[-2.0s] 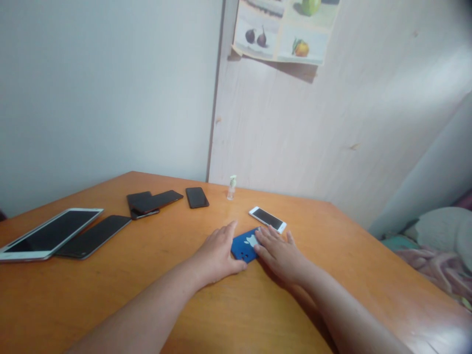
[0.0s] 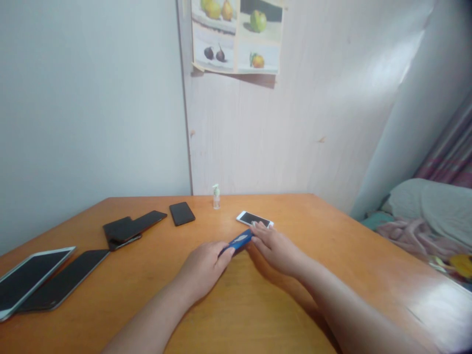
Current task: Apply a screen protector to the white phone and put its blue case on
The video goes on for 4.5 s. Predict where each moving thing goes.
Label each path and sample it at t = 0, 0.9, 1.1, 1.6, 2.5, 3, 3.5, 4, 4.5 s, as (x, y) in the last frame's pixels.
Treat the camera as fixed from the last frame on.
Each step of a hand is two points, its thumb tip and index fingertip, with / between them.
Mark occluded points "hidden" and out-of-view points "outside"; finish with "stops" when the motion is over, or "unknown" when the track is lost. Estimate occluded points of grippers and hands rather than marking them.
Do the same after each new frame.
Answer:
blue phone case: (237, 243) (236, 251) (238, 257) (232, 265) stops
white smartphone: (254, 220) (254, 220) (254, 220) (254, 220) (257, 218) (231, 234) (227, 233) (237, 234) (243, 226)
small grey cleaning cloth: (246, 237) (263, 227) (258, 240) (214, 246) hidden hidden hidden (192, 247) (192, 247)
left hand: (234, 250)/(235, 257) (222, 242)/(221, 255) (231, 247)/(229, 250) (213, 241)/(226, 234) (215, 238)/(216, 233) (209, 222)/(220, 233) (223, 240)/(224, 232) (232, 245)/(231, 232) (237, 246)/(224, 229)
right hand: (253, 241)/(248, 230) (265, 220)/(265, 230) (255, 228)/(257, 232) (255, 227)/(256, 226) (264, 220)/(268, 225) (256, 235)/(249, 234) (254, 227)/(256, 234) (257, 228)/(251, 235) (250, 233)/(248, 234)

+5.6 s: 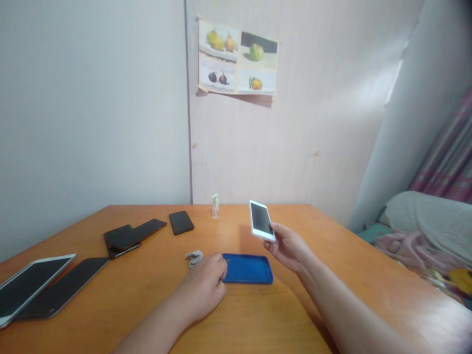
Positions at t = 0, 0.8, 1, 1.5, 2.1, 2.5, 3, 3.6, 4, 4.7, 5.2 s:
blue phone case: (246, 268) (243, 279) (243, 282) (243, 288) (241, 286) (242, 283) (242, 282) (241, 282) (237, 278) (238, 262) (238, 255)
white smartphone: (261, 219) (259, 240) (257, 255) (246, 273) (243, 274) (243, 275) (243, 276) (242, 275) (238, 273) (237, 259) (236, 252)
left hand: (215, 284)/(221, 284) (215, 268)/(220, 263) (212, 269)/(220, 262) (213, 270)/(222, 257) (216, 271)/(224, 261) (216, 270)/(224, 263) (217, 271)/(227, 266) (213, 261)/(216, 268) (214, 265)/(213, 276) (219, 259)/(223, 263) (219, 256)/(220, 255)
right hand: (268, 224)/(266, 225) (266, 233)/(265, 239) (262, 242)/(263, 248) (253, 259)/(255, 265) (250, 259)/(253, 266) (258, 261)/(259, 262) (264, 277)/(266, 272) (258, 273)/(261, 265) (237, 304)/(243, 270) (238, 279)/(243, 257) (237, 274)/(241, 245)

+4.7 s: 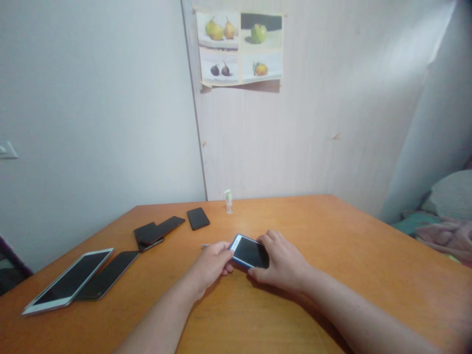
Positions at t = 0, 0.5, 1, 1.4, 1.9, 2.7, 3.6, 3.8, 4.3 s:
blue phone case: (252, 256) (251, 249) (244, 233) (246, 235) (243, 240) (247, 240) (242, 244) (241, 245) (247, 236)
white smartphone: (251, 252) (250, 246) (244, 232) (246, 234) (243, 239) (247, 238) (242, 241) (241, 242) (248, 234)
left hand: (234, 252)/(239, 256) (233, 250)/(235, 248) (225, 237)/(225, 233) (227, 239)/(229, 237) (224, 231)/(224, 225) (231, 247)/(232, 234) (226, 244)/(229, 235) (226, 244)/(229, 236) (228, 234)/(230, 234)
right hand: (253, 271)/(258, 250) (252, 266)/(255, 239) (265, 237)/(263, 240) (266, 232)/(270, 241) (263, 235)/(264, 242) (267, 233)/(270, 242) (256, 260)/(260, 229) (254, 280)/(255, 228) (254, 257)/(260, 218)

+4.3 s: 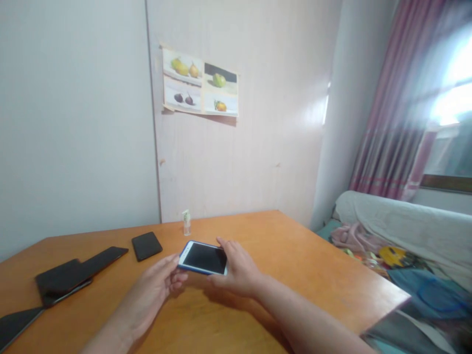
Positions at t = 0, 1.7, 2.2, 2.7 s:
blue phone case: (204, 260) (275, 226) stops
white smartphone: (204, 258) (274, 224) stops
left hand: (183, 261)/(185, 261) (203, 286)/(203, 288) stops
right hand: (210, 281)/(217, 239) (272, 228)/(282, 227) (275, 222)/(285, 225) (286, 222)/(287, 222)

